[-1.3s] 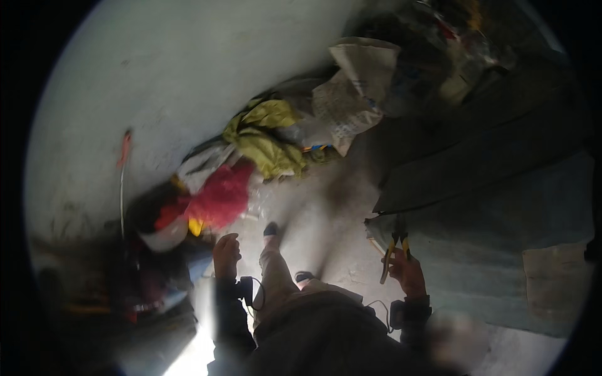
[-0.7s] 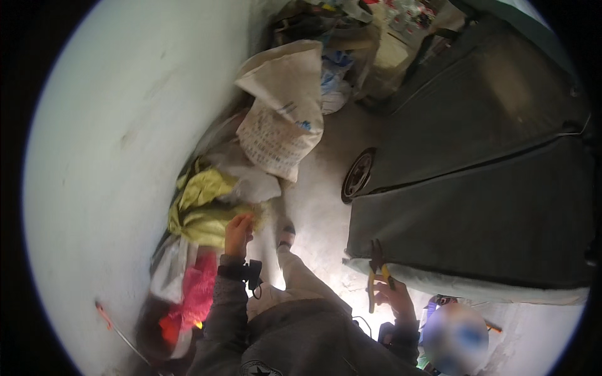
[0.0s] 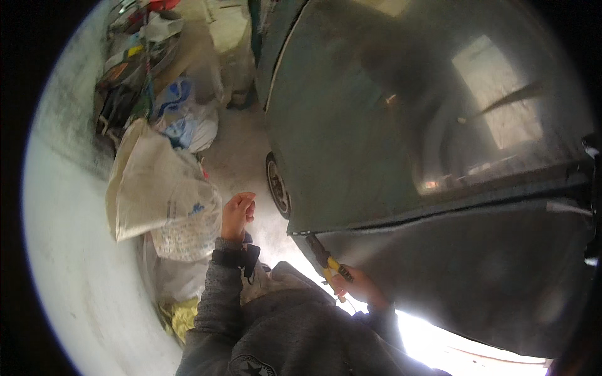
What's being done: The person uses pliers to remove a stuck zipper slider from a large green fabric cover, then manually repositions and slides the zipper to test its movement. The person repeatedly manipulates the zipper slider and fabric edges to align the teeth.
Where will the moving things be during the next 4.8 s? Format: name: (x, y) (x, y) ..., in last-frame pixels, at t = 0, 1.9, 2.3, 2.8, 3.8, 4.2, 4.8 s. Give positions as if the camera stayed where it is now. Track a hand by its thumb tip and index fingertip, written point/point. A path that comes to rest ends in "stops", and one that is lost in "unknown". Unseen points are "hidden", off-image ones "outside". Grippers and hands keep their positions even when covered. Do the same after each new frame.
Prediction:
yellow-handled pliers: (329, 266) (284, 17) (283, 16) (283, 11) outside stops
large green fabric cover: (395, 122) (395, 122) (395, 122) (366, 23) (357, 9) (354, 13) (349, 13)
left hand: (249, 197)/(253, 198) outside outside outside outside outside outside
right hand: (333, 278)/(329, 276) (265, 19)/(265, 21) (261, 15)/(265, 17) (264, 8)/(276, 9) outside outside outside

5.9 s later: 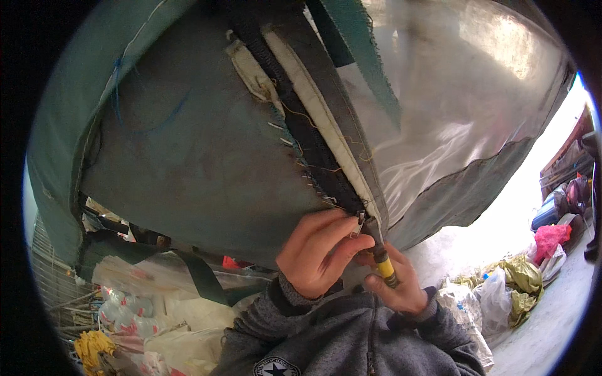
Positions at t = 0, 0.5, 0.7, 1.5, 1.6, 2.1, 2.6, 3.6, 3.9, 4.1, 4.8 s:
yellow-handled pliers: (381, 257) (368, 251) (362, 241) (368, 248) (367, 250) (360, 253) (351, 253) (349, 261) (349, 261) (354, 252) (282, 265)
metal zipper slider: (361, 217) (352, 202) (344, 189) (348, 200) (349, 202) (352, 215) (347, 214) (346, 223) (344, 221) (340, 210) (346, 196)
large green fabric cover: (254, 160) (250, 156) (247, 154) (254, 160) (255, 160) (248, 166) (244, 163) (241, 169) (239, 171) (234, 164) (250, 153)
left hand: (365, 239)/(350, 219) (364, 236)/(331, 205) (348, 226)/(323, 203) (332, 217)/(330, 207) (332, 219)/(330, 209) (331, 229)/(331, 219) (332, 224)/(331, 215) (332, 233)/(332, 227) (330, 234)/(330, 228) (328, 226)/(329, 216) (289, 235)/(282, 231)
right hand: (365, 280)/(363, 262) (355, 270)/(359, 246) (350, 268)/(353, 245) (356, 270)/(365, 248) (356, 271)/(366, 249) (342, 276)/(352, 251) (333, 280)/(340, 257) (333, 281)/(338, 262) (333, 282)/(338, 265) (346, 277)/(347, 259) (350, 245)/(350, 223)

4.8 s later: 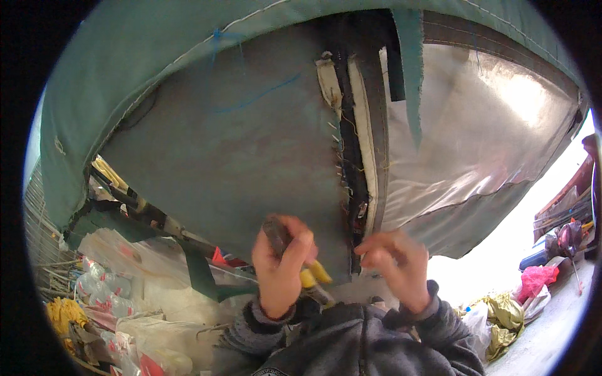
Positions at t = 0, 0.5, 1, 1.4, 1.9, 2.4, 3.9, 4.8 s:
yellow-handled pliers: (299, 263) (328, 196) (334, 195) (331, 189) (333, 189) (343, 188) (331, 219) (233, 197)
metal zipper slider: (361, 211) (362, 196) (362, 207) (359, 205) (359, 204) (360, 212) (372, 206) (419, 196)
large green fabric cover: (287, 155) (281, 148) (275, 154) (274, 151) (275, 150) (274, 150) (278, 160) (292, 149)
left hand: (310, 236)/(303, 232) (359, 190)/(345, 181) (363, 191)/(346, 198) (361, 186)/(343, 196) (361, 183)/(344, 192) (372, 186)/(357, 190) (353, 216)/(347, 199) (229, 201)/(217, 210)
right hand: (359, 255)/(361, 235) (362, 204)/(358, 212) (365, 214)/(363, 225) (366, 214)/(359, 222) (364, 212)/(357, 219) (367, 213)/(359, 222) (376, 216)/(367, 227) (426, 203)/(423, 218)

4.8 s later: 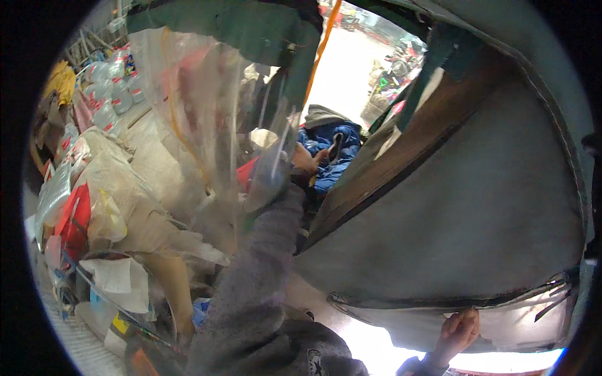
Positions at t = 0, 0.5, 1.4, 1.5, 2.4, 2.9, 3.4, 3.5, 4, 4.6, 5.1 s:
metal zipper slider: (472, 306) (469, 302) (466, 330) (467, 331) (481, 316) (439, 311) (430, 315) (428, 316) (421, 316) (383, 319) (387, 316)
large green fabric cover: (461, 207) (461, 207) (455, 209) (456, 207) (463, 196) (460, 184) (451, 183) (450, 184) (451, 195) (438, 211) (419, 224)
left hand: (324, 152)/(301, 145) (331, 227)/(336, 227) (481, 328)/(471, 329) (482, 327)/(473, 331) (497, 312)/(487, 317) (500, 298)/(491, 302) (484, 299)/(475, 302) (478, 303)/(470, 304) (488, 308)/(475, 312) (466, 313)/(472, 305) (379, 315)/(376, 316)
right hand: (474, 315)/(462, 320) (467, 311)/(457, 314) (462, 336)/(455, 337) (464, 337)/(457, 338) (480, 322)/(466, 329) (438, 314)/(426, 324) (429, 321)/(416, 325) (427, 322)/(415, 325) (419, 324)/(411, 326) (388, 319)/(381, 324) (387, 320)/(380, 326)

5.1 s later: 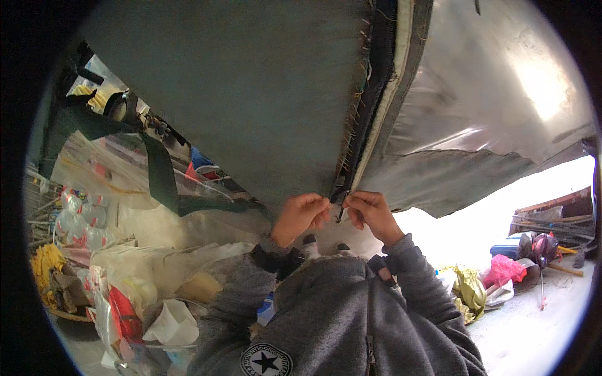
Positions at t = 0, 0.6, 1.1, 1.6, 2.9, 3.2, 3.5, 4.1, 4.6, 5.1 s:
metal zipper slider: (346, 194) (346, 195) (345, 197) (353, 187) (386, 117) (382, 120) (380, 120) (372, 122) (371, 127) (348, 176)
large green fabric cover: (287, 85) (307, 101) (311, 108) (313, 100) (305, 76) (300, 76) (297, 76) (291, 69) (286, 61) (293, 69)
left hand: (327, 199)/(331, 201) (336, 191)/(347, 200) (338, 189)/(350, 199) (341, 190)/(347, 196) (344, 190)/(347, 193) (344, 191)/(346, 194) (344, 192)/(346, 195) (342, 192)/(345, 195) (344, 188)/(346, 192) (340, 187)/(352, 190)
right hand: (350, 198)/(347, 209) (352, 200)/(347, 210) (352, 197)/(344, 204) (358, 192)/(347, 201) (392, 128)/(376, 145) (389, 130)/(377, 150) (387, 128)/(375, 147) (379, 126)/(370, 148) (376, 131)/(367, 153) (356, 177)/(350, 194)

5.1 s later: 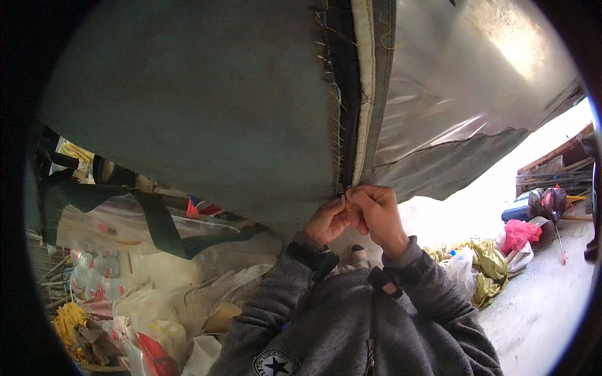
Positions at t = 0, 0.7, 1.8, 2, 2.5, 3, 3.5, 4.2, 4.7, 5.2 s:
metal zipper slider: (344, 193) (344, 206) (340, 218) (340, 217) (338, 219) hidden hidden hidden hidden hidden
large green fabric cover: (263, 99) (273, 122) (271, 128) (271, 128) (271, 128) (271, 128) (272, 138) (319, 124) (318, 139) (321, 143)
left hand: (340, 200)/(352, 200) (326, 210)/(338, 209) (289, 232)/(297, 229) (279, 237)/(287, 234) (279, 246)/(285, 245) (329, 213)/(326, 212) (333, 223)/(334, 226) (333, 234)/(338, 235) (347, 223)/(351, 221) (345, 222)/(351, 221)
right hand: (352, 192)/(350, 210) (349, 204)/(348, 215) (342, 216)/(343, 220) (343, 213)/(343, 218) (342, 218)/(341, 221) (383, 220)/(378, 221) (382, 222)/(375, 226) (344, 211)/(341, 212) (350, 226)/(347, 230) (349, 231)/(347, 227)

